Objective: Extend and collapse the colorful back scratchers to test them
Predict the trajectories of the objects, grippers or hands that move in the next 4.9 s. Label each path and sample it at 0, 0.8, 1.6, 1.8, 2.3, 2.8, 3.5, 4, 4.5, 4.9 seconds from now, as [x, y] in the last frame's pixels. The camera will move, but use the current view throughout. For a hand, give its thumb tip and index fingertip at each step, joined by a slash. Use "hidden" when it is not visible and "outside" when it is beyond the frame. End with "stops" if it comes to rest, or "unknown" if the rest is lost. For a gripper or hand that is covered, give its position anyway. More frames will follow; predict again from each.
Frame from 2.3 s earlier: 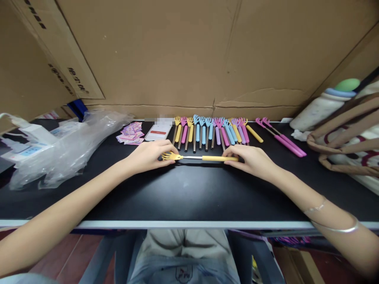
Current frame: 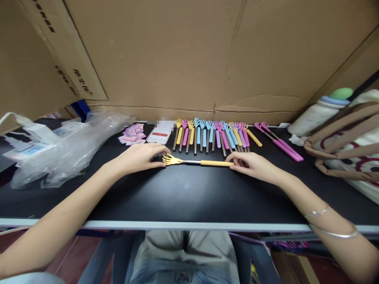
left hand: [165, 164]/[168, 155] [166, 165]/[169, 156] [167, 153]/[162, 159] [166, 149]/[159, 162] [171, 152]/[170, 157] [170, 163]/[172, 155] [169, 167]/[173, 158] [169, 166]/[173, 158] [169, 166]/[173, 158] [168, 168]/[171, 156]
right hand: [230, 167]/[228, 164] [231, 167]/[230, 165] [230, 161]/[228, 164] [230, 160]/[227, 164] [230, 160]/[227, 163] [227, 164]/[225, 162] [227, 166]/[225, 165] [227, 166]/[225, 164] [214, 167]/[212, 165] [211, 164]/[210, 163]

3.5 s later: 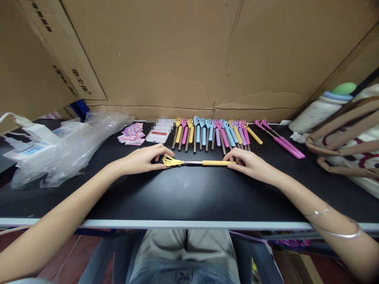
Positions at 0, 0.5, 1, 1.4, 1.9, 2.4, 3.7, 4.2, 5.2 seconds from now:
yellow telescopic back scratcher: [200, 163] [199, 162] [199, 163] [200, 162] [266, 115] [275, 135] hidden hidden hidden
yellow scratcher claw with metal shaft: [247, 136] [247, 136] [247, 136] [247, 136] [247, 136] [247, 136] [247, 136] [247, 136] [255, 139]
right hand: [227, 164]/[226, 163] [228, 164]/[226, 162] [214, 165]/[212, 163] [212, 162]/[210, 162] [266, 121]/[271, 120] [273, 136]/[278, 136] [254, 136]/[254, 133] [249, 139]/[248, 136] [250, 140]/[254, 137]

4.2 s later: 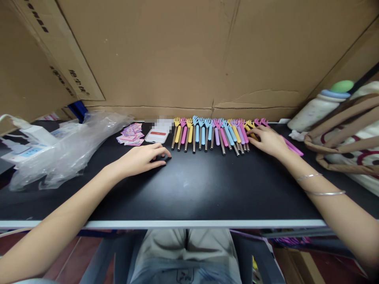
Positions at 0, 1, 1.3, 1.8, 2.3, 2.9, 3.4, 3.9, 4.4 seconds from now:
yellow scratcher claw with metal shaft: [246, 136] [254, 138] [258, 137] [263, 134] [259, 130] [248, 123] [212, 142] [202, 145] [178, 146]
yellow scratcher handle grip: [253, 134] [257, 135] [260, 138] [265, 136] [267, 131] [259, 126] [226, 143] [232, 147] [232, 138]
left hand: [166, 162]/[168, 158] [165, 162]/[169, 157] [165, 162]/[168, 157] [165, 160]/[168, 157] [165, 159]/[168, 157] [168, 149]/[172, 151] [204, 150]/[205, 144] [214, 148]/[215, 144] [178, 146]/[185, 145]
right hand: [248, 137]/[247, 135] [249, 139]/[253, 136] [253, 140]/[256, 133] [258, 136]/[259, 128] [261, 132]/[260, 126] [254, 130]/[251, 123] [226, 148]/[219, 144] [222, 149]/[216, 141] [230, 141]/[221, 131]

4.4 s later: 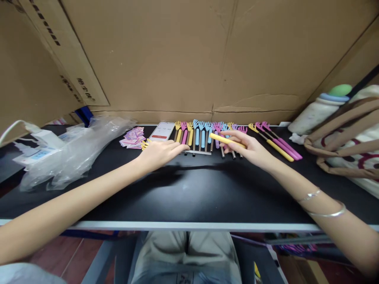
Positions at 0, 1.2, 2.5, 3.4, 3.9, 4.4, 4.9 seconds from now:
yellow scratcher handle grip: [228, 142] [221, 150] [222, 154] stops
left hand: [177, 149]/[184, 148] [178, 157]/[181, 154] [175, 154]/[178, 151] stops
right hand: [228, 144]/[220, 135] [223, 147]/[218, 152] [221, 155]/[218, 154] [220, 157]/[217, 155] [220, 155]/[218, 156] [222, 154]/[219, 158] [221, 158]/[221, 156]

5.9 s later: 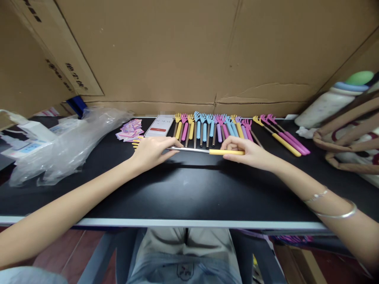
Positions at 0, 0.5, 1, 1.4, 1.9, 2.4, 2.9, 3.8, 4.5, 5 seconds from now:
right hand: [224, 158]/[224, 152] [224, 152]/[225, 155] [224, 151]/[223, 148] [226, 148]/[226, 145] [227, 147]/[227, 145] [228, 146]/[228, 145] [228, 142]/[227, 146] [226, 150]/[226, 150] [227, 151]/[225, 156] [226, 154]/[228, 166]

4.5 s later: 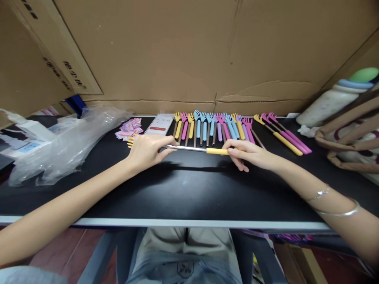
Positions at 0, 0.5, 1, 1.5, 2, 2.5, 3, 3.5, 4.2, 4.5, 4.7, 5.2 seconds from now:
left hand: [175, 147]/[173, 146] [175, 148]/[174, 147] [175, 145]/[174, 144] [176, 144]/[176, 141] [176, 145]/[178, 142] [177, 148]/[181, 145] [177, 148]/[181, 146] [179, 150]/[176, 148] [181, 153]/[182, 156] [181, 151]/[181, 151] [179, 148]/[180, 147] [178, 149]/[179, 146]
right hand: [227, 150]/[225, 155] [227, 153]/[229, 165] [224, 150]/[225, 155] [226, 149]/[224, 145] [226, 151]/[223, 150] [228, 157]/[228, 165] [228, 155]/[228, 168] [225, 151]/[224, 160] [224, 151]/[222, 150] [225, 148]/[223, 146] [227, 148]/[226, 145] [224, 153]/[224, 151]

